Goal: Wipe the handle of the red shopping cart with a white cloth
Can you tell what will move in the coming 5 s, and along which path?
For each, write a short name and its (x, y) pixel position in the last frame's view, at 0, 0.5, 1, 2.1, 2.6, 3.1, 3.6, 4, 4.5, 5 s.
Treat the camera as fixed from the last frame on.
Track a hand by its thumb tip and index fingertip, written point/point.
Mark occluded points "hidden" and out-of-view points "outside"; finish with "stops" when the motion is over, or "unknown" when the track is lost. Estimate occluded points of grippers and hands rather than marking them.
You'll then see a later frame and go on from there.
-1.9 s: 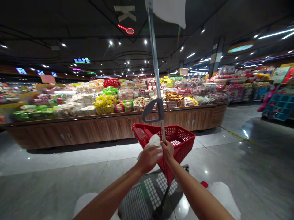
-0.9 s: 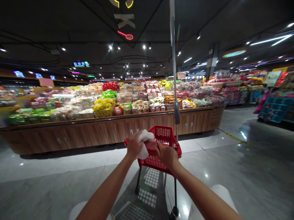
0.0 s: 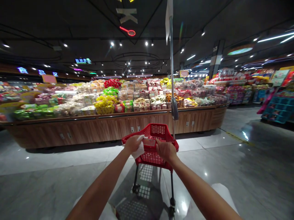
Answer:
red shopping cart with flag: (154, 149) (154, 148) (154, 148) (151, 148) (152, 149) (149, 145) (143, 150) (141, 154) (138, 155) (138, 154)
white cloth: (139, 147) (145, 151) (148, 151) (149, 149) (132, 152) (147, 155) (142, 158) (155, 164) (162, 162) (145, 165)
left hand: (143, 138)/(145, 138) (146, 139)/(149, 137) (149, 140)/(150, 139) (153, 143)/(155, 141) (130, 147)/(132, 145) (151, 152)/(150, 146) (142, 152)/(146, 148) (154, 153)/(155, 152) (163, 148)/(165, 147) (147, 150)/(147, 153)
right hand: (157, 145)/(157, 138) (158, 145)/(157, 139) (156, 145)/(156, 138) (157, 143)/(156, 140) (160, 145)/(158, 139) (158, 143)/(154, 141) (162, 143)/(162, 150) (160, 152)/(163, 155) (166, 145)/(168, 150) (165, 145)/(167, 151)

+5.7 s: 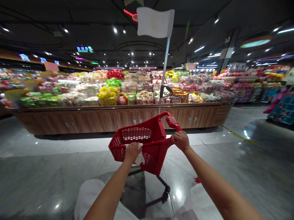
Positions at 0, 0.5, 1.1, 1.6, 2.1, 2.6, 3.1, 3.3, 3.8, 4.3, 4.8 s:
red shopping cart with flag: (142, 145) (144, 145) (147, 146) (146, 147) (143, 147) (143, 148) (150, 142) (151, 141) (157, 142) (162, 141) (164, 141)
white cloth: (139, 155) (156, 156) (150, 158) (139, 163) (152, 159) (159, 161) (130, 165) (139, 165) (135, 164) (145, 168) (155, 169)
left hand: (142, 147)/(140, 144) (157, 143)/(156, 140) (154, 150)/(151, 148) (141, 155)/(138, 154) (152, 151)/(151, 149) (160, 148)/(159, 147) (130, 161)/(131, 159) (139, 159)/(139, 157) (136, 161)/(138, 160) (146, 163)/(147, 162) (156, 163)/(157, 162)
right hand: (172, 134)/(173, 139) (161, 140)/(161, 141) (166, 142)/(166, 143) (166, 143)/(165, 144) (164, 144)/(163, 145) (164, 145)/(163, 146) (167, 137)/(166, 137) (153, 148)/(153, 148) (160, 148)/(160, 153) (156, 168)/(158, 169) (165, 164)/(168, 166)

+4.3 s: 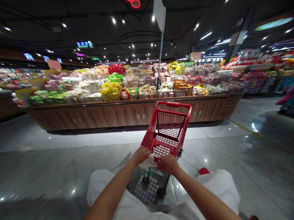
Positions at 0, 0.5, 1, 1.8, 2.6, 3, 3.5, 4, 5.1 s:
red shopping cart with flag: (164, 136) (166, 136) (165, 135) (155, 140) (150, 138) (148, 136) (146, 136) (149, 135) (156, 135)
white cloth: (148, 161) (158, 162) (157, 158) (152, 164) (163, 159) (155, 160) (156, 160) (140, 158) (158, 149)
left hand: (149, 156)/(150, 156) (159, 156)/(159, 155) (154, 154)/(155, 152) (149, 161)/(150, 159) (165, 156)/(164, 150) (157, 158)/(153, 154) (155, 156)/(155, 153) (138, 155)/(142, 154) (157, 146)/(160, 143)
right hand: (159, 161)/(161, 162) (168, 157)/(171, 159) (164, 146)/(165, 147) (160, 143)/(158, 141) (163, 146)/(162, 149) (158, 145)/(158, 149) (155, 146)/(155, 149) (159, 145)/(158, 147) (164, 153)/(165, 152)

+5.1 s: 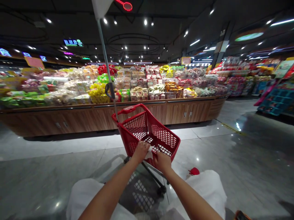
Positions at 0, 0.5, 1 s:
red shopping cart with flag: (147, 137) (143, 138) (137, 139)
white cloth: (149, 153) (130, 141) (147, 154)
left hand: (149, 149)/(151, 146) (130, 140)/(133, 138) (147, 149)/(148, 147)

